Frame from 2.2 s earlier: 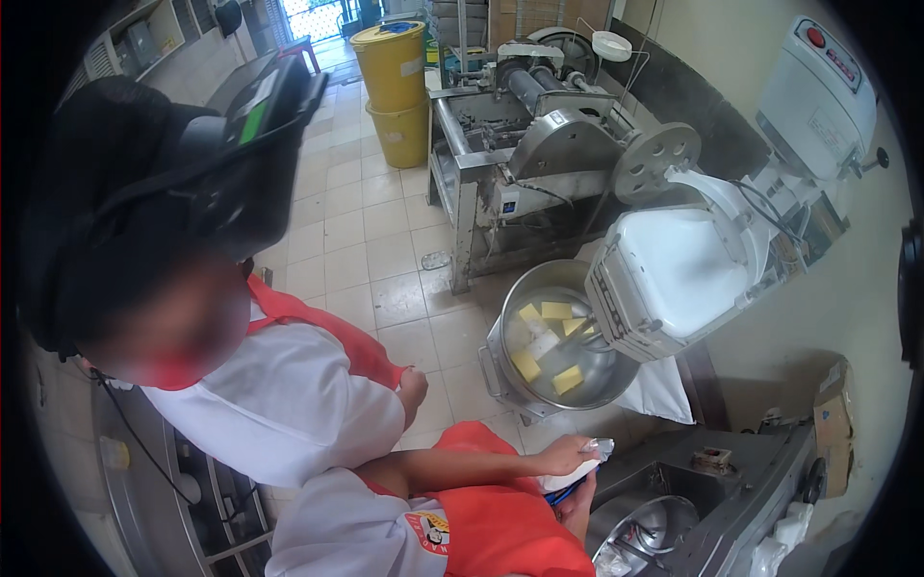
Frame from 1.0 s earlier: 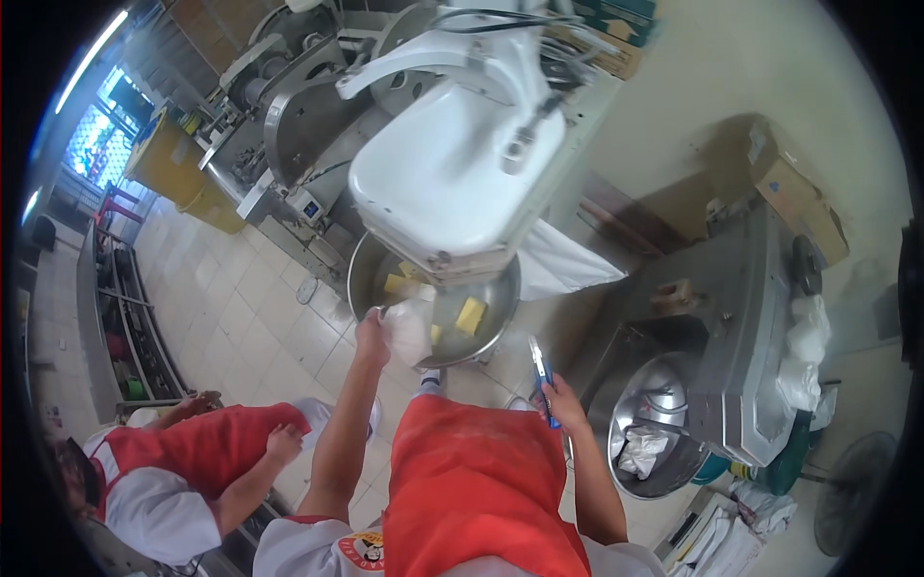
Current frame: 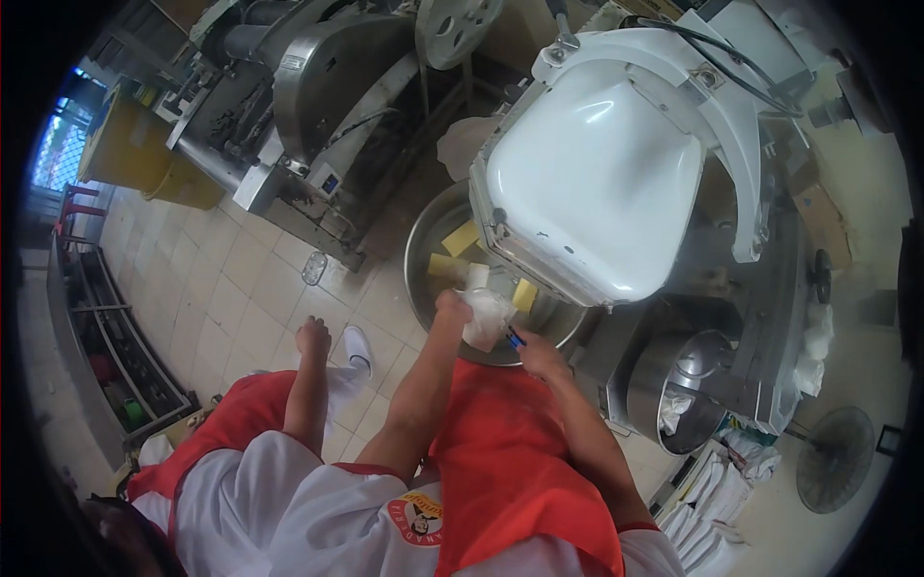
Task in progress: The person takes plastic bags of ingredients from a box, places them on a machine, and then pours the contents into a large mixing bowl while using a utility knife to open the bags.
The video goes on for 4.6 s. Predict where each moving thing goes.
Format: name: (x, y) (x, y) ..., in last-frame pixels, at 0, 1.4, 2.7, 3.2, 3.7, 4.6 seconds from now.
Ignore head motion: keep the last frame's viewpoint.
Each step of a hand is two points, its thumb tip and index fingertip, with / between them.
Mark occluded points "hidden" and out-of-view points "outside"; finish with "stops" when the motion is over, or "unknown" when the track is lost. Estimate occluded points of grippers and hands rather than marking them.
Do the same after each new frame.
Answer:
blue utility knife: (517, 340) (541, 358) (561, 346) (574, 346) (571, 341) (542, 294)
clear plastic ingredient bag: (485, 317) (503, 316) (483, 292) (492, 296) (504, 292) (510, 301)
left hand: (454, 286)/(460, 283) (489, 292)/(503, 294) (465, 280)/(462, 279) (469, 281)/(466, 278) (481, 292)/(481, 291) (495, 307)/(494, 304)
right hand: (522, 344)/(518, 322) (541, 357)/(534, 337) (561, 350)/(561, 328) (573, 351)/(573, 328) (570, 356)/(571, 326) (541, 315)/(541, 279)

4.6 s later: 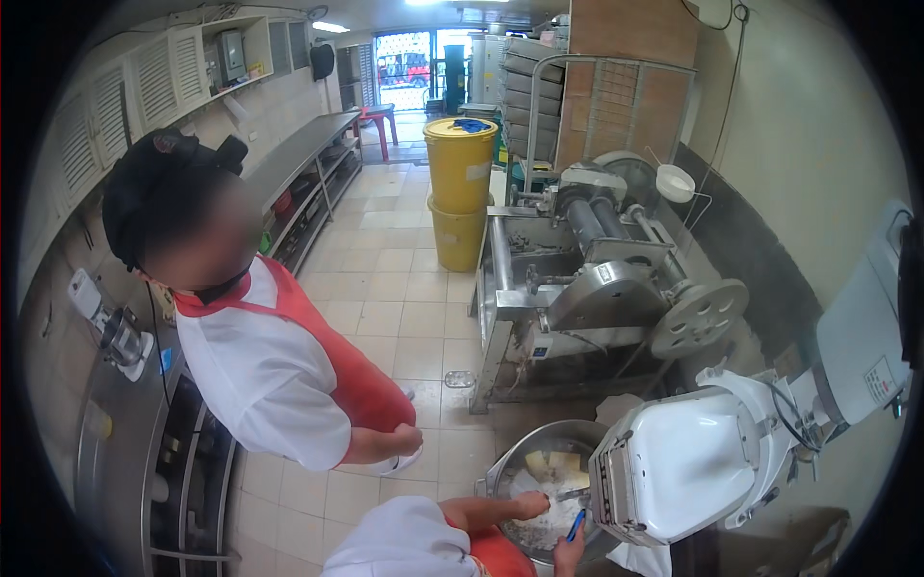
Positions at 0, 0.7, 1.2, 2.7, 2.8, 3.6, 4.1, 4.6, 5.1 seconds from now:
blue utility knife: (577, 525) (580, 553) (570, 552) (584, 562) (573, 555) (576, 562) (564, 564) (570, 559) (537, 556)
clear plastic ingredient bag: (550, 516) (544, 487) (556, 505) (545, 515) (547, 517) (548, 521) (539, 517) stops
left hand: (538, 511)/(539, 510) (531, 522)/(531, 519) (542, 532)/(542, 531) (517, 496)/(516, 499) (519, 496)/(520, 500) (513, 499)/(518, 504) (515, 497)/(518, 503) (512, 498)/(516, 502) (509, 513)/(508, 511)
right hand: (563, 536)/(586, 516) (572, 552)/(587, 549) (565, 552)/(580, 545) (564, 564)/(588, 559) (567, 564)/(590, 557) (563, 563)/(584, 556) (558, 563)/(572, 558) (559, 565)/(572, 556) (548, 566)/(564, 554)

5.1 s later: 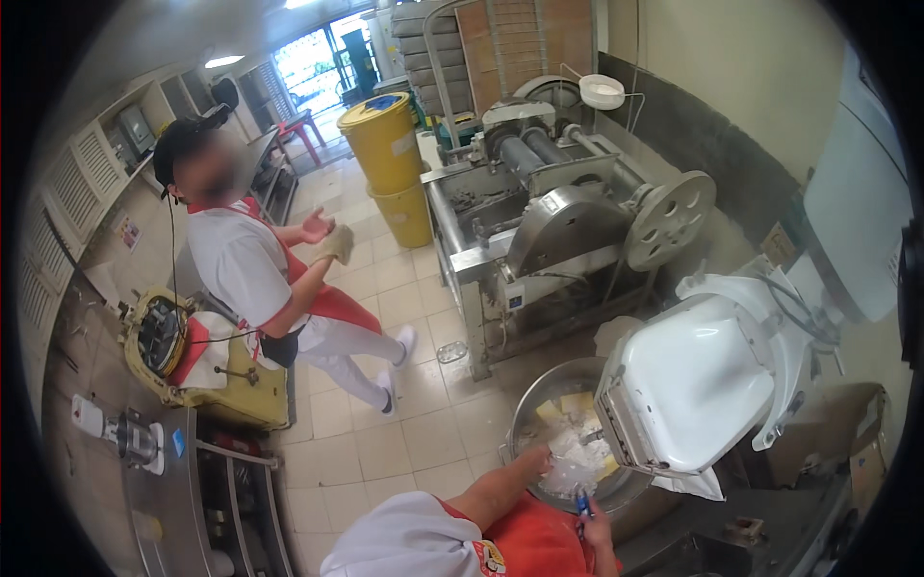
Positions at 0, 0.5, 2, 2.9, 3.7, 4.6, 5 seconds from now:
blue utility knife: (583, 506) (631, 485) (628, 556) outside outside (621, 500) (577, 477)
clear plastic ingredient bag: (573, 466) (555, 447) (585, 466) outside outside stops
clear plastic ingredient bag: outside outside outside outside (653, 545) (551, 458) (541, 457)
left hand: (545, 469)/(544, 467) (535, 430)/(540, 434) (562, 484)/(565, 484) outside (641, 535)/(637, 539) (558, 443)/(553, 443) (553, 431)/(548, 433)
right hand: (596, 513)/(609, 497) (619, 499)/(642, 482) (617, 562)/(632, 559) outside outside (619, 502)/(621, 487) (578, 484)/(583, 471)

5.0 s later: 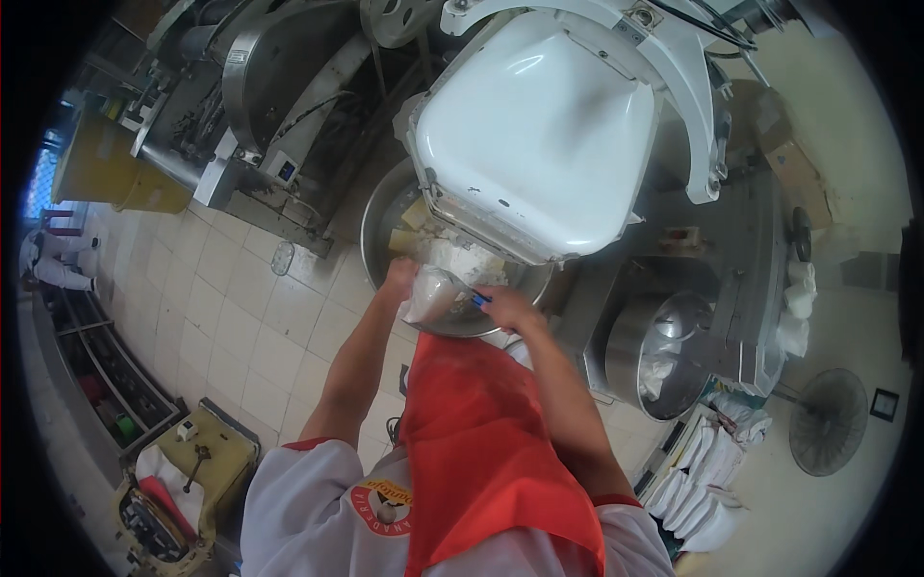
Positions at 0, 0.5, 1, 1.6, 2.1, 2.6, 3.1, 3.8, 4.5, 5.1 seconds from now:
blue utility knife: (478, 300) (474, 299) (481, 327) (501, 329) (495, 339) (533, 294) (508, 254) (546, 292) (520, 269) (545, 286)
clear plastic ingredient bag: (430, 294) (435, 290) (440, 298) (463, 290) (471, 270) (452, 262) (464, 275) (426, 257) (425, 263) (437, 251)
left hand: (419, 264)/(416, 269) (426, 263)/(426, 264) (424, 291)/(424, 289) (445, 280)/(450, 277) (450, 246)/(449, 249) (431, 243)/(422, 245) (445, 248)/(442, 245) (446, 251)/(448, 244) (432, 272)/(433, 265) (445, 294)/(447, 286)
right hand: (484, 308)/(478, 288) (479, 304)/(470, 288) (483, 331)/(481, 311) (496, 324)/(491, 305) (491, 337)/(483, 316) (528, 294)/(525, 270) (510, 277)/(497, 241) (532, 302)/(536, 278) (518, 285)/(516, 257) (538, 287)/(566, 266)

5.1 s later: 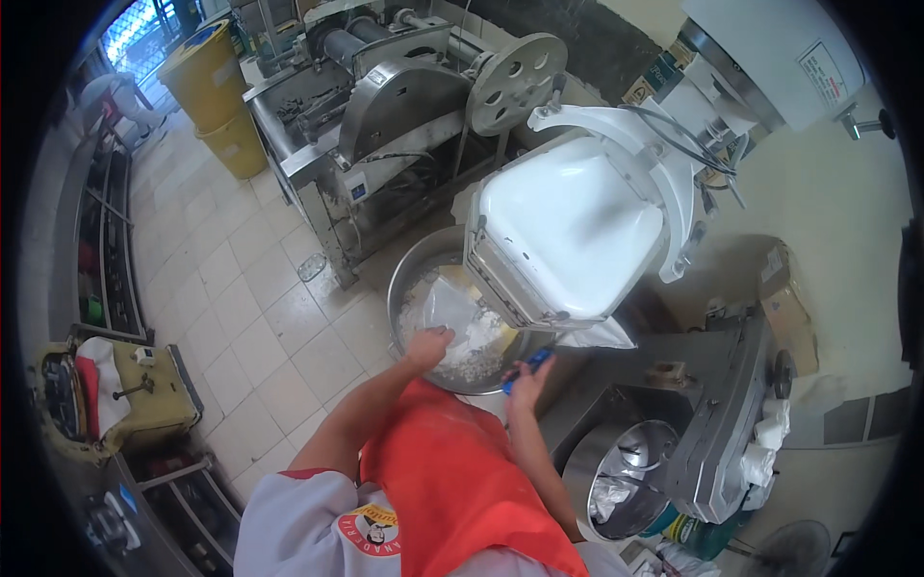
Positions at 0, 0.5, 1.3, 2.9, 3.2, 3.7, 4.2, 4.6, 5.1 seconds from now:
blue utility knife: (530, 366) (513, 370) (537, 395) (512, 373) (533, 372) (561, 347) (510, 366) (516, 359) (533, 382)
clear plastic ingredient bag: (448, 309) (460, 328) (456, 315) (442, 336) (450, 329) (452, 307) (443, 313) (472, 329) (460, 332)
left hand: (441, 346)/(446, 339) (452, 359)/(456, 351) (442, 313)/(439, 312) (423, 355)/(423, 357) (452, 347)/(455, 345) (434, 327)/(433, 329) (457, 328)/(456, 329) (463, 333)/(461, 332) (446, 324)/(446, 324)
right hand: (523, 364)/(553, 356) (503, 366)/(516, 350) (527, 393)/(530, 382) (505, 370)/(516, 355) (524, 369)/(539, 357) (541, 354)/(545, 348) (503, 370)/(508, 353) (520, 362)/(521, 355) (527, 379)/(528, 370)

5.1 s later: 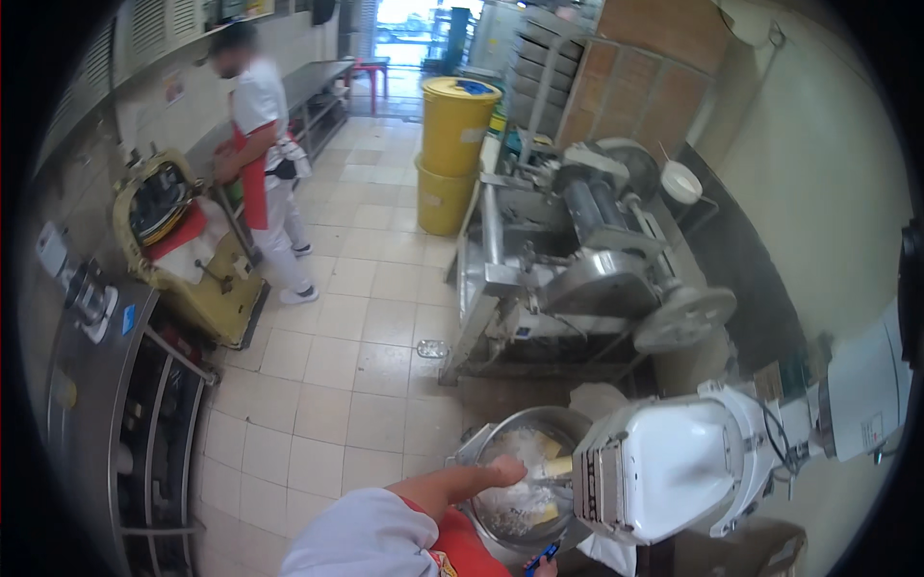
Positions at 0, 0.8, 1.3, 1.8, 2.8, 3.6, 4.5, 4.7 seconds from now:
blue utility knife: (544, 557) outside outside outside (535, 568) (583, 562) (512, 534) (507, 527)
clear plastic ingredient bag: (517, 488) outside outside outside hidden hidden hidden hidden
clear plastic ingredient bag: hidden outside outside outside (512, 549) (512, 485) (510, 489) (504, 475)
left hand: (512, 476)/(511, 475) outside outside outside (509, 520)/(508, 521) (519, 489)/(514, 481) (524, 478)/(524, 478) (512, 449)/(518, 455)
right hand: (542, 553)/(547, 546) outside outside outside (521, 569)/(530, 565) (582, 563)/(586, 544) (516, 529)/(517, 515) (507, 522)/(513, 509)

